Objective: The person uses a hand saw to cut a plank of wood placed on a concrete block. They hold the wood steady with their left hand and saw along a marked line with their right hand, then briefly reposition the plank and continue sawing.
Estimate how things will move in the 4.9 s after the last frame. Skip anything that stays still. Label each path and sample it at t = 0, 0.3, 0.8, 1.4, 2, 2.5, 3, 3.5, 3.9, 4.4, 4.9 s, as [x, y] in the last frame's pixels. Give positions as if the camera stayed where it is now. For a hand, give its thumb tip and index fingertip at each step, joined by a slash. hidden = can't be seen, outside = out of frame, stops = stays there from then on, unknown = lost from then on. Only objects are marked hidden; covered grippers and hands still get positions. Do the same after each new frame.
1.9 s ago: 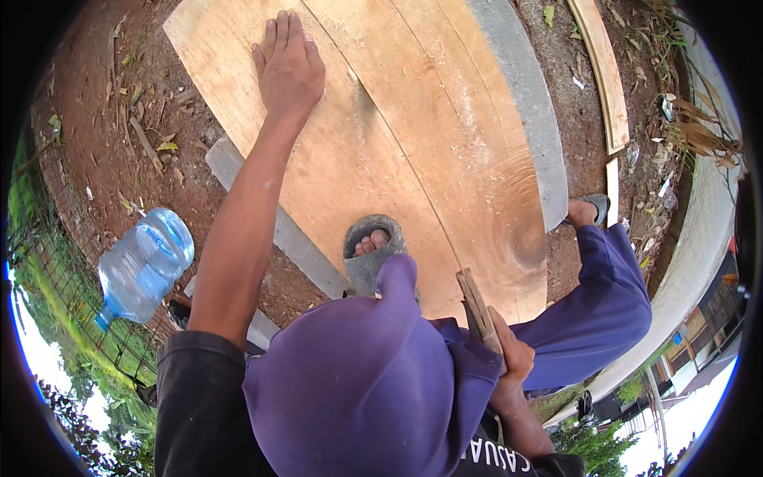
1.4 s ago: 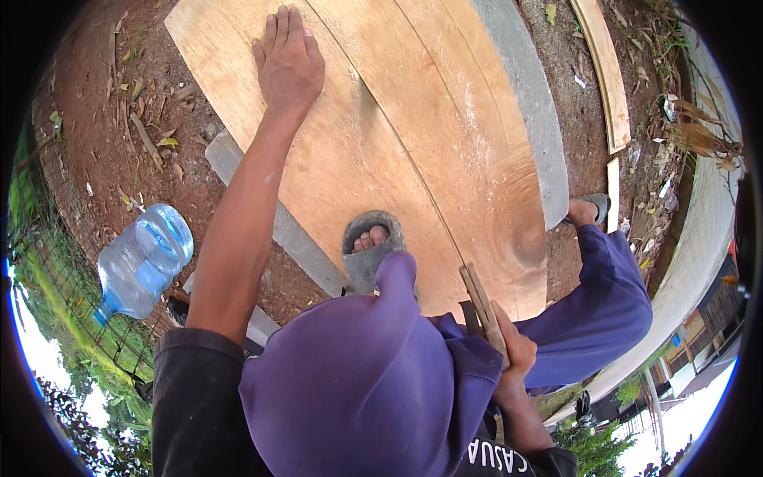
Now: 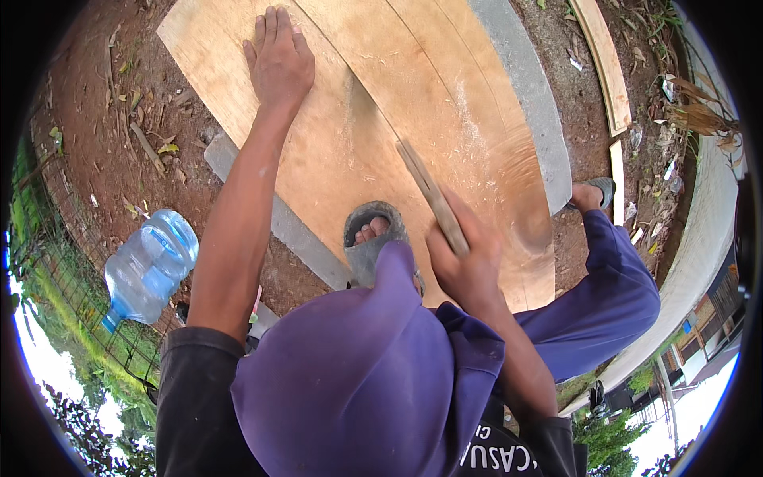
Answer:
hand saw with wooden handle: [403, 145] [417, 172] [425, 175] [400, 128] [405, 143] [409, 150] [411, 154] [410, 150] [407, 138] [413, 145] [419, 152]
right hand: [434, 230]/[442, 187] [446, 263]/[458, 223] [458, 270]/[468, 228] [426, 201]/[434, 159] [435, 224]/[445, 180] [442, 233]/[449, 192] [441, 236]/[449, 196] [442, 233]/[448, 193] [435, 212]/[440, 173] [445, 220]/[448, 183] [451, 242]/[456, 205]

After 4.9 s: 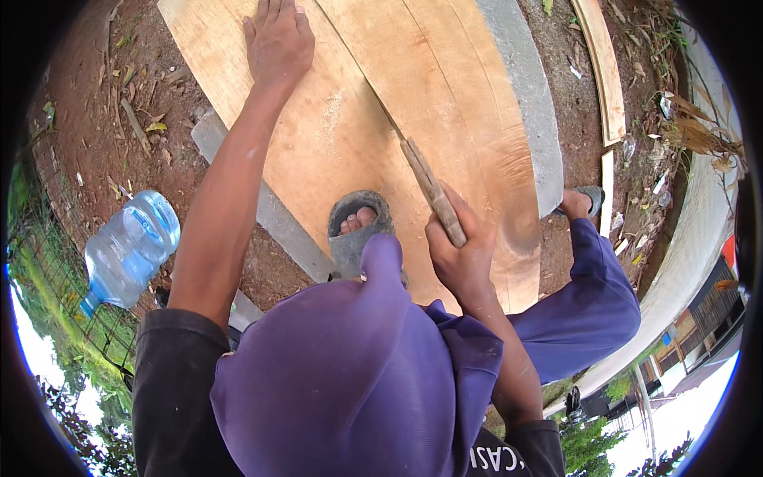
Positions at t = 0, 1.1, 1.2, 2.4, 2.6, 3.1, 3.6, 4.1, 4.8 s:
hand saw with wooden handle: [405, 143] [431, 205] [447, 249] [436, 211] [439, 245] [441, 250] [452, 257] [452, 253] [447, 237]
right hand: [435, 235]/[441, 198] [459, 292]/[467, 253] [485, 355]/[495, 320] [461, 296]/[472, 255] [470, 345]/[483, 304] [476, 351]/[487, 315] [487, 363]/[499, 322] [489, 367]/[502, 327] [476, 326]/[487, 287]

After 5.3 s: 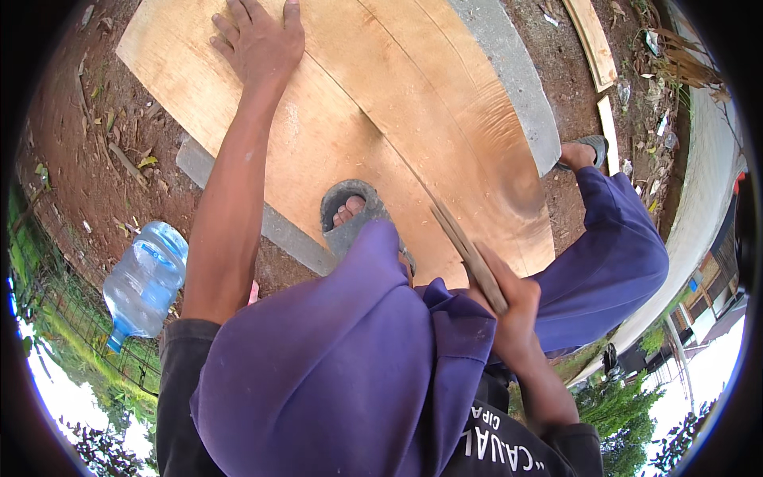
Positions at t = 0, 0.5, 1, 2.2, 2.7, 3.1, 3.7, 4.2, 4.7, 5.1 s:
hand saw with wooden handle: [429, 198] [430, 198] [430, 199] [453, 253] [459, 259] [449, 240] [460, 256] [434, 222] [501, 231] [514, 221]
right hand: [471, 291]/[477, 241] [473, 285]/[477, 237] [465, 287]/[471, 235] [498, 365]/[511, 313] [498, 369]/[514, 317] [496, 338]/[500, 291] [499, 368]/[515, 315] [511, 362]/[513, 317] [551, 377]/[563, 356] [562, 370]/[578, 346]

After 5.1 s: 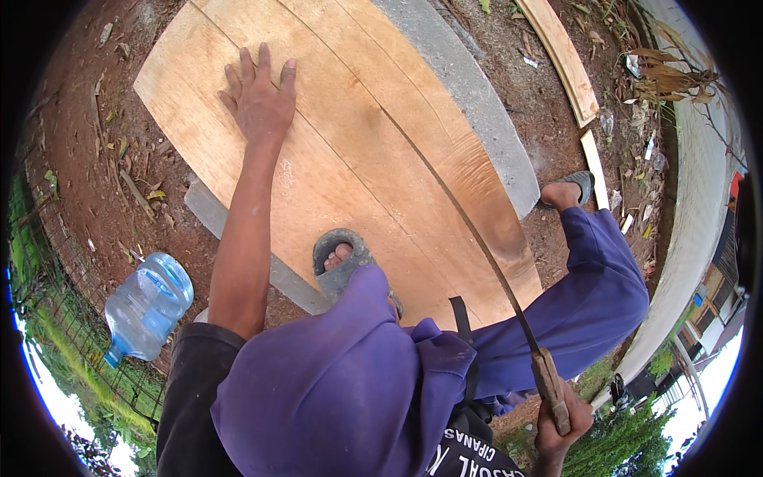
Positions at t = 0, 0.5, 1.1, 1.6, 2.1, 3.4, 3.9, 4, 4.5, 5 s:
hand saw with wooden handle: [491, 262] [506, 252] [472, 211] [465, 211] [463, 207] [422, 155] [433, 162] [449, 204] [468, 218] [462, 215]
right hand: [544, 400]/[559, 376] [566, 398]/[582, 368] [531, 309]/[533, 265] [519, 305]/[521, 263] [517, 295]/[513, 257] [479, 258]/[481, 211] [476, 238]/[472, 199] [500, 292]/[497, 251] [516, 303]/[516, 264] [509, 301]/[511, 261]

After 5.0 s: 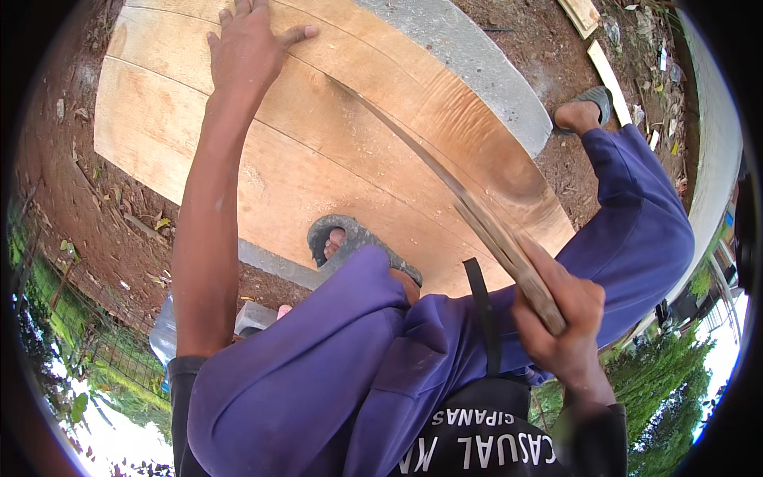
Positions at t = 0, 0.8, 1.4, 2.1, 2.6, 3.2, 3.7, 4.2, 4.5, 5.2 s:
hand saw with wooden handle: [451, 182] [393, 118] [420, 141] [459, 182] [467, 193] [415, 139] [403, 126] [402, 127] [456, 185] [434, 162]
right hand: [523, 285]/[521, 236] [459, 200]/[451, 144] [489, 228]/[482, 177] [525, 280]/[526, 230] [534, 290]/[536, 238] [470, 228]/[464, 169] [457, 204]/[446, 146] [462, 211]/[451, 150] [512, 296]/[523, 226] [492, 254]/[487, 191]

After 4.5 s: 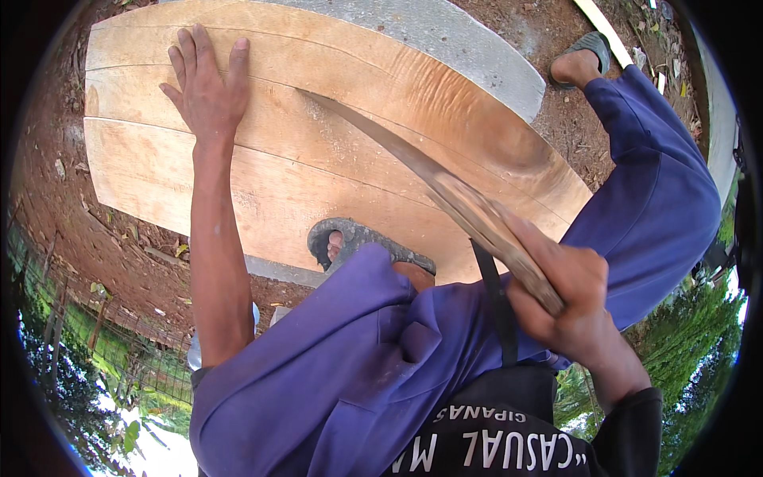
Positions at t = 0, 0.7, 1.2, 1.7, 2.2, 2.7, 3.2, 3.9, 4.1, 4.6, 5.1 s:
hand saw with wooden handle: [429, 174] [404, 154] [428, 175] [453, 199] [453, 200] [453, 191] [444, 178] [405, 160] [389, 91] [197, 110] [217, 120]
right hand: [513, 285]/[510, 210] [486, 241]/[467, 174] [512, 285]/[508, 219] [533, 319]/[537, 250] [529, 308]/[530, 245] [538, 290]/[532, 236] [519, 271]/[515, 211] [541, 310]/[542, 257] [552, 287]/[566, 236] [276, 188]/[227, 172] [396, 135]/[395, 82]

